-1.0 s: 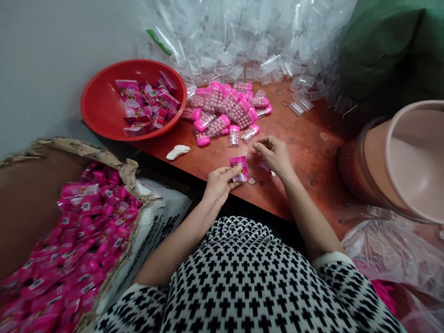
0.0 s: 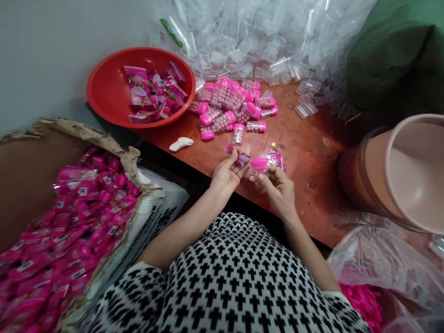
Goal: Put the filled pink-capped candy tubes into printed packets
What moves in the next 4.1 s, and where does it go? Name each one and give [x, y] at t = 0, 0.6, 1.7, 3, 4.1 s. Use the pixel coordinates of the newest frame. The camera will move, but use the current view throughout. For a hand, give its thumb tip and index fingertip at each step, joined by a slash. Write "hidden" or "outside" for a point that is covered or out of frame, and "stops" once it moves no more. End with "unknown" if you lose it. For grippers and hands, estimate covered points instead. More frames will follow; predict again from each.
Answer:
printed pink packet: [238, 155] [250, 149] [263, 146] [256, 149] [244, 157]
pink-capped candy tube: [259, 168] [257, 170] [262, 170] [259, 167] [250, 173]
left hand: [238, 150]/[236, 153] [253, 148]/[248, 155] [271, 157]/[262, 163] [265, 158]/[260, 163] [260, 162]/[256, 165]
right hand: [259, 175]/[260, 171] [255, 174]/[258, 171] [263, 171]/[263, 170] [257, 178]/[263, 171] [251, 185]/[256, 177]

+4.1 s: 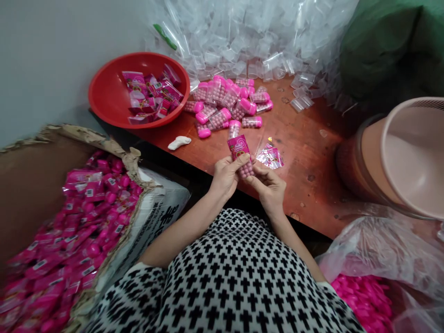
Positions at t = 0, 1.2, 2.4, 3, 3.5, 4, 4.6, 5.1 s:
printed pink packet: [270, 157] [275, 156] [228, 150] [224, 147] [233, 145] [234, 139] [242, 138] [243, 144]
pink-capped candy tube: hidden hidden [250, 133] [261, 130] [247, 160] [249, 160] [248, 162] [248, 157]
left hand: [253, 154]/[251, 158] [277, 164]/[281, 157] [227, 149]/[224, 155] [223, 143]/[222, 148] [230, 143]/[230, 146] [247, 143]/[243, 148] [253, 148]/[248, 153] [253, 154]/[251, 158]
right hand: [247, 178]/[252, 170] [297, 155]/[296, 158] [259, 131]/[247, 129] [264, 135]/[266, 133] [250, 165]/[250, 161] [251, 167]/[252, 161] stops

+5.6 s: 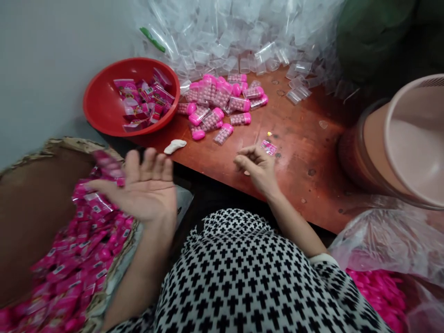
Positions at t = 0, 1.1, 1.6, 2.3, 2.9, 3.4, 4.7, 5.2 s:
printed pink packet: [269, 147] [253, 157] [206, 171] [203, 154] [218, 146] [222, 145] [239, 138] [244, 144]
pink-capped candy tube: [223, 134] [223, 134] [220, 138] [235, 143] [229, 164] [237, 162] [243, 159] [245, 162]
left hand: [105, 168]/[151, 155] [255, 153]/[257, 159] [204, 160]/[204, 168] [199, 149]/[200, 152] [218, 140]/[219, 149] [237, 145]/[232, 155] [251, 149]/[247, 154] [255, 156]/[249, 162]
right hand: [235, 156]/[239, 155] [253, 153]/[258, 141] [222, 136]/[218, 138] [231, 144]/[237, 146] [229, 168]/[234, 166] [236, 166]/[239, 163] [244, 161]/[247, 161] [247, 162]/[249, 163]

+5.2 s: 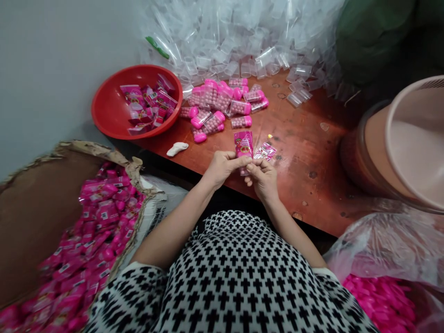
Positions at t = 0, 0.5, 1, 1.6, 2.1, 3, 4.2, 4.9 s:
printed pink packet: [243, 146] [235, 153] hidden hidden hidden hidden hidden hidden
printed pink packet: [265, 152] [265, 152] [265, 152] [269, 152] [232, 160] [214, 149] [234, 138] [238, 145]
pink-capped candy tube: [241, 121] [241, 121] [241, 121] [241, 121] [239, 123] [249, 142] [241, 159] [244, 163]
left hand: [254, 158]/[248, 164] [247, 165]/[245, 169] [226, 158]/[222, 147] [264, 159]/[266, 148] [235, 157]/[232, 164] [212, 146]/[213, 149] [241, 144]/[239, 154] [248, 154]/[246, 160]
right hand: [247, 164]/[249, 165] [240, 167]/[249, 167] [287, 143]/[286, 148] [269, 147]/[275, 141] [236, 131]/[237, 123] [245, 142]/[246, 145] [240, 163]/[240, 164] [245, 164]/[250, 161]

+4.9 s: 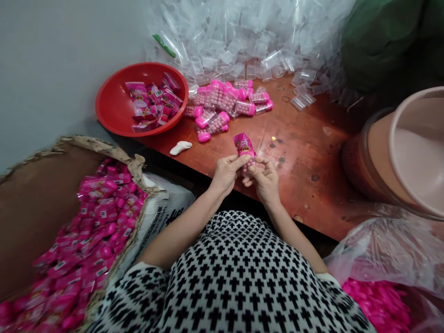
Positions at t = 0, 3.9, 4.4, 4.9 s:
pale pink plastic colander: [423, 151] outside outside [400, 63]
left hand: [253, 156]/[251, 162] [394, 137]/[405, 130] [389, 117]/[392, 104] [307, 100]/[298, 85]

